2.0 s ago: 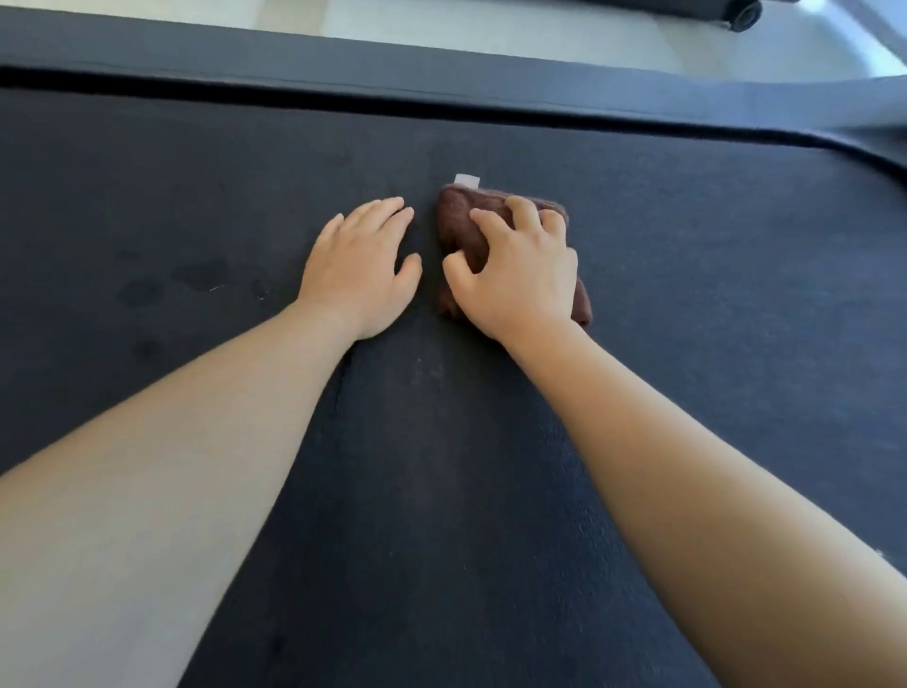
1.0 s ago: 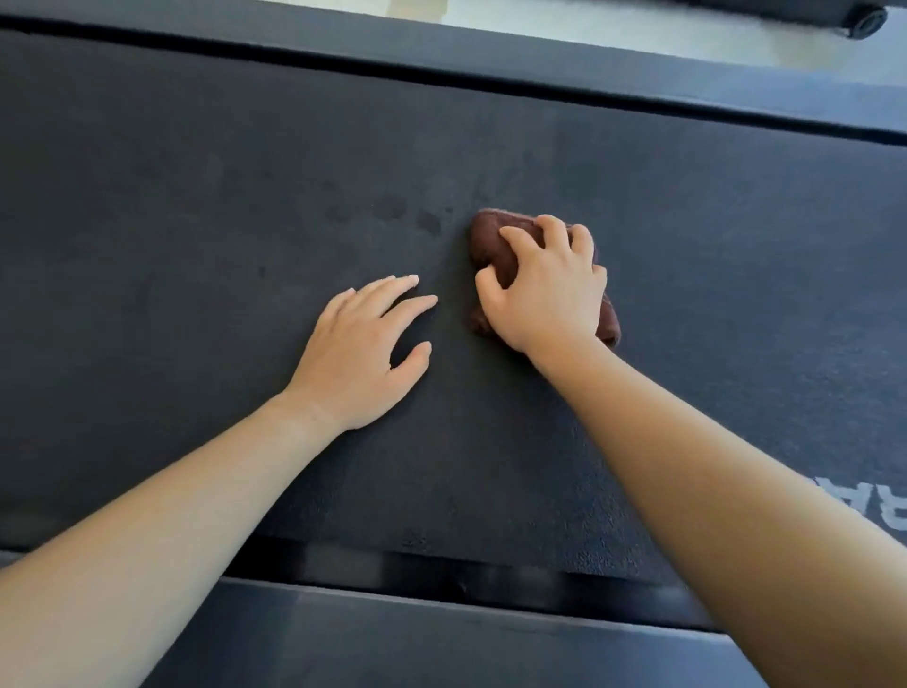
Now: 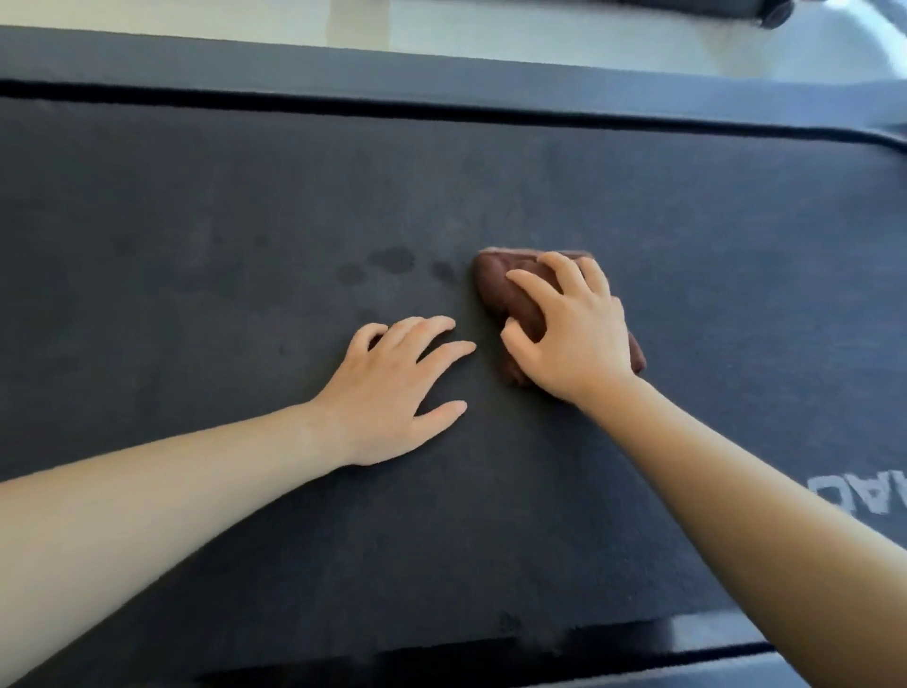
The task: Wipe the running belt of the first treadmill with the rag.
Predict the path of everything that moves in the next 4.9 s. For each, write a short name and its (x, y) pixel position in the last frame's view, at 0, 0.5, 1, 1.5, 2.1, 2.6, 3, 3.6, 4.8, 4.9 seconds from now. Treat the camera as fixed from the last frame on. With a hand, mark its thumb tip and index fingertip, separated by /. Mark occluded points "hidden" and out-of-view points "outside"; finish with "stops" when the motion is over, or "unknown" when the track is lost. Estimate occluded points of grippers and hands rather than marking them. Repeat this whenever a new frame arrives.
brown folded rag: (553, 314) (511, 221) (503, 164) (486, 159) (472, 260) (439, 272) (447, 347) (463, 410) (439, 553) (439, 538)
left hand: (460, 397)/(467, 340) (432, 237)/(410, 182) (432, 231)/(417, 176) (431, 227)/(418, 175) (370, 291)/(362, 247) (345, 327)/(345, 277) (343, 327)/(346, 280) (310, 495)/(316, 417) (328, 481)/(326, 405) (324, 486)/(326, 408)
right hand: (509, 316)/(514, 277) (471, 216)/(476, 186) (464, 158)/(471, 135) (444, 149)/(453, 131) (421, 267)/(429, 234) (388, 272)/(399, 234) (391, 351)/(406, 309) (407, 432)/(406, 377) (374, 568)/(386, 492) (371, 542)/(384, 473)

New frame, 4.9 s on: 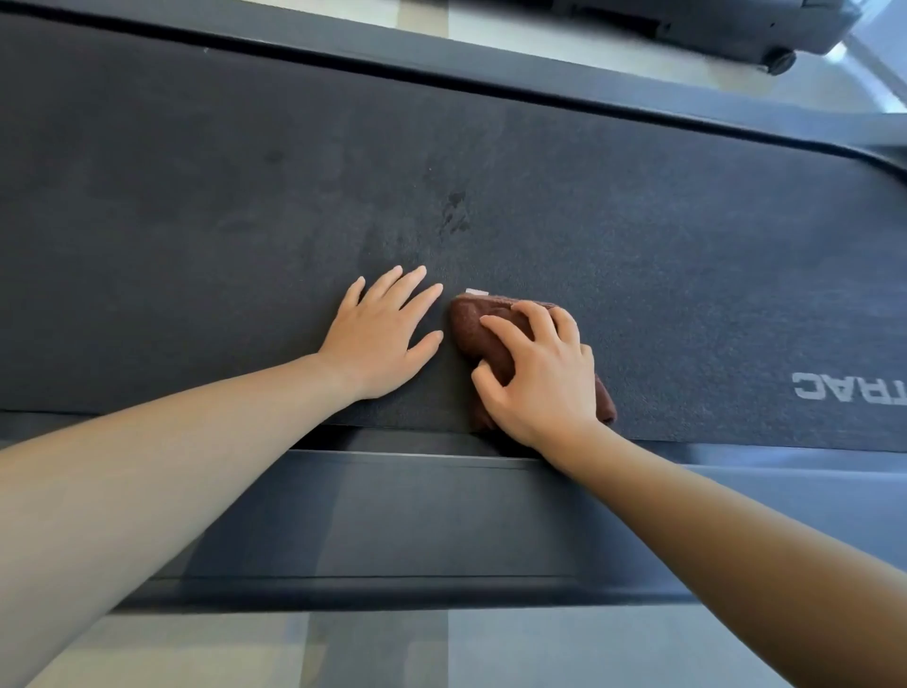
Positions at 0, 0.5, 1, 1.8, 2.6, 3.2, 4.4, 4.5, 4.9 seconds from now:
brown folded rag: (527, 363) (506, 351) (472, 264) (460, 110) (400, 126) (386, 162) (270, 354) (268, 349) (248, 272)
left hand: (438, 329)/(439, 279) (388, 301)/(380, 253) (387, 224)/(390, 188) (376, 160)/(372, 126) (331, 150)/(332, 115) (312, 160)/(315, 129) (182, 278)/(192, 233) (167, 279)/(181, 234) (129, 241)/(146, 197)
right hand: (480, 357)/(485, 321) (455, 348)/(468, 309) (428, 251)/(447, 225) (428, 98)/(438, 90) (360, 114)/(373, 104) (345, 156)/(361, 139) (206, 363)/(224, 319) (201, 348)/(220, 306) (191, 261)/(232, 230)

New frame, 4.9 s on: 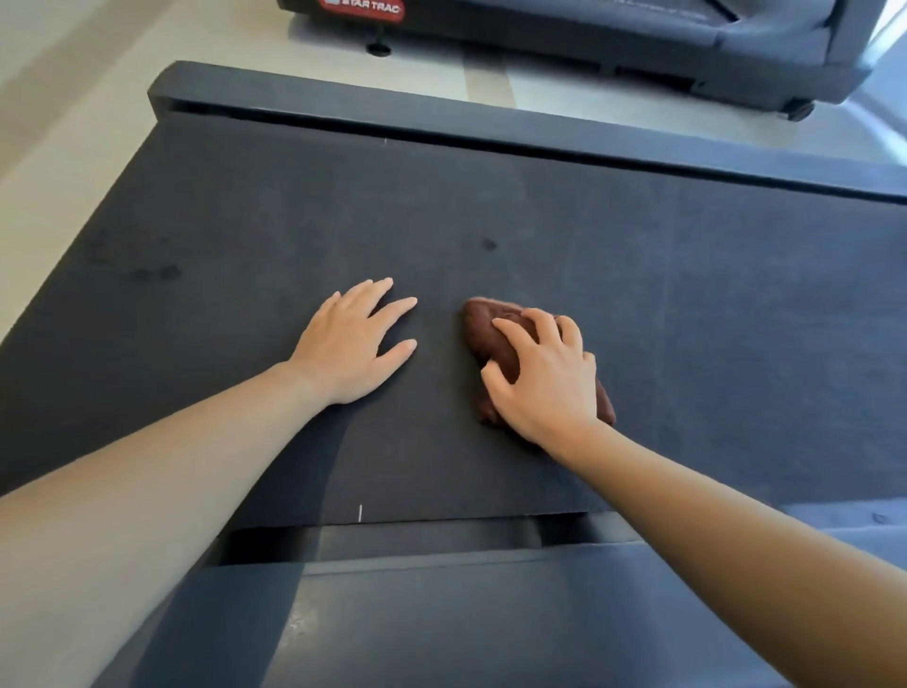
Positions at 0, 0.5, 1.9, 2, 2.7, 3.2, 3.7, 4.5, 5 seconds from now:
brown folded rag: (531, 363) (507, 271) (410, 175) (401, 162) (442, 256) (401, 160) (459, 242) (403, 300) (432, 386)
left hand: (409, 337)/(408, 293) (426, 293)/(438, 255) (336, 252)/(349, 213) (336, 252)/(350, 211) (338, 252)/(346, 217) (335, 255)/(346, 216) (332, 260)/(333, 223) (303, 281)/(310, 242) (237, 353)/(254, 300)
right hand: (488, 357)/(497, 322) (473, 262)/(477, 236) (373, 167)/(374, 150) (367, 153)/(367, 138) (404, 253)/(403, 227) (368, 153)/(372, 138) (419, 239)/(420, 218) (356, 302)/(359, 274) (388, 378)/(411, 343)

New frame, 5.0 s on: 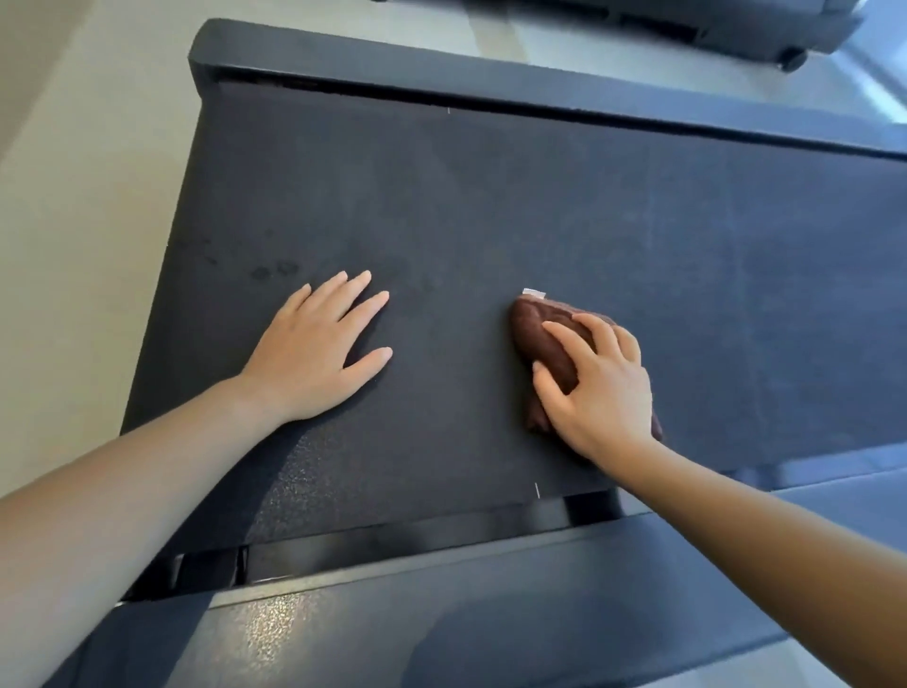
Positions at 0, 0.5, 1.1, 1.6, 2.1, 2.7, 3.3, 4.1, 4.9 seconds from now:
brown folded rag: (578, 369) (565, 412) (433, 336) (438, 303) (409, 177) (407, 138) (346, 175) (296, 190) (258, 173)
left hand: (385, 348)/(380, 292) (383, 348)/(380, 291) (307, 351)/(310, 299) (326, 306)/(328, 257) (330, 225)/(318, 185) (332, 223)/(320, 186) (266, 220)/(251, 176) (205, 224)/(193, 183) (155, 235)/(172, 215)
right hand: (538, 363)/(544, 327) (527, 416)/(519, 371) (379, 337)/(386, 298) (394, 299)/(407, 264) (372, 163)/(379, 146) (371, 134)/(383, 122) (302, 162)/(315, 143) (247, 180)/(259, 160) (210, 167)/(228, 147)

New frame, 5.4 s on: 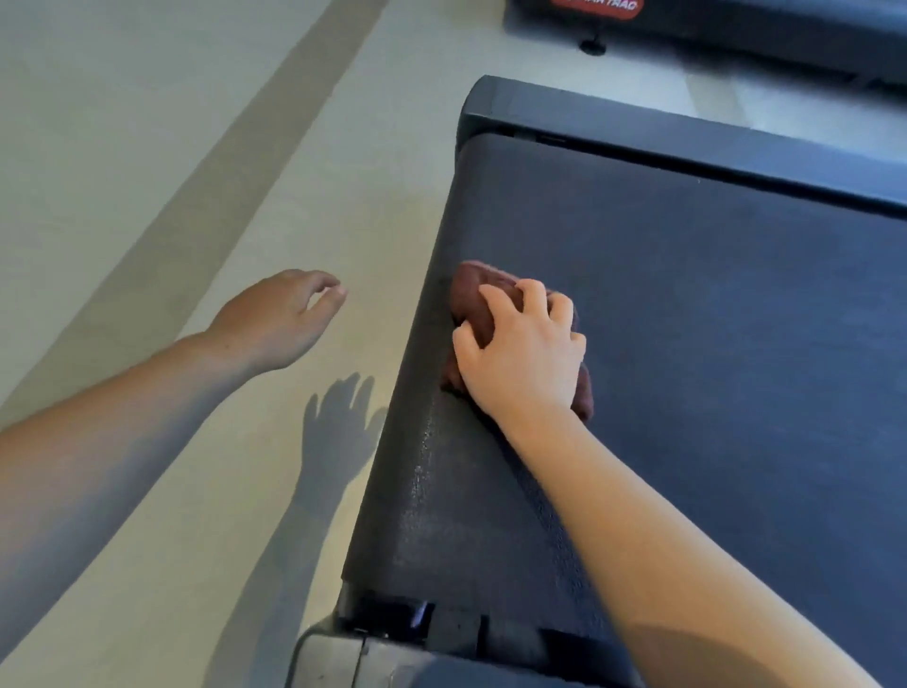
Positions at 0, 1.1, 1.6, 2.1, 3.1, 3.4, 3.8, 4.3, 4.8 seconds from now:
brown folded rag: (513, 342) (580, 536) (592, 382) (469, 533) (598, 519) (762, 568) (665, 574) (666, 570) (520, 592)
left hand: (343, 283)/(340, 284) (428, 517)/(425, 438) (432, 517)/(429, 438) (308, 518)/(317, 461) (429, 525)/(442, 456) (503, 570)/(513, 493) (503, 568)/(515, 493) (504, 569)/(516, 494) (346, 555)/(363, 446)
right hand: (465, 318)/(481, 290) (525, 518)/(537, 459) (547, 370)/(560, 338) (401, 523)/(415, 459) (538, 513)/(549, 451) (707, 553)/(716, 501) (599, 560)/(605, 491) (595, 561)/(609, 491) (469, 563)/(475, 486)

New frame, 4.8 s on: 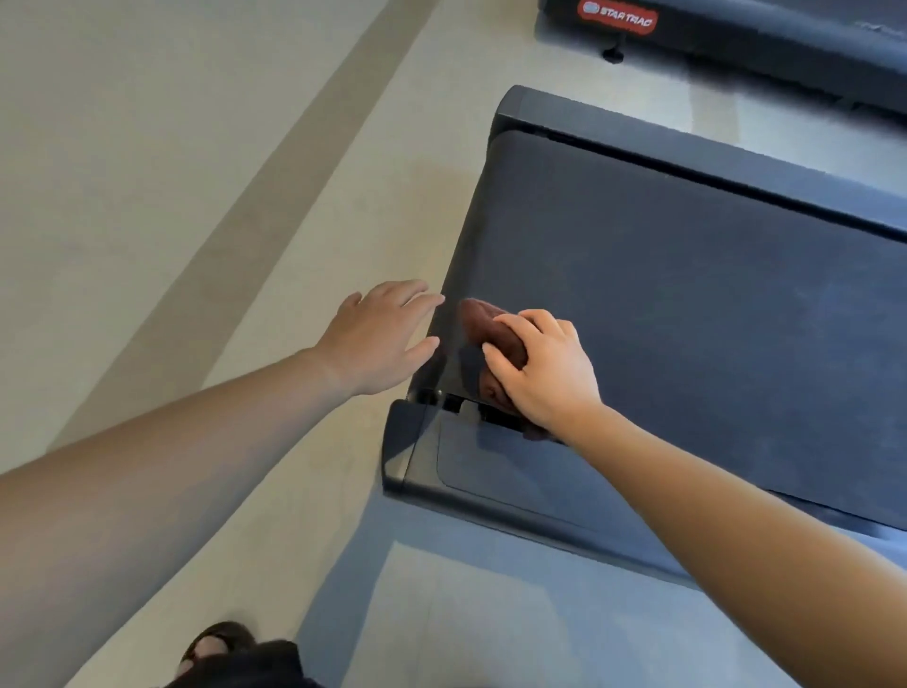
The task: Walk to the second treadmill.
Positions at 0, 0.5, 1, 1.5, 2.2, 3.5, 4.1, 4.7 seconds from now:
brown folded rag: (512, 363) (102, 163) hidden hidden hidden outside outside outside
left hand: (434, 332)/(440, 291) outside unknown
right hand: (489, 342)/(493, 318) outside/(87, 73) unknown

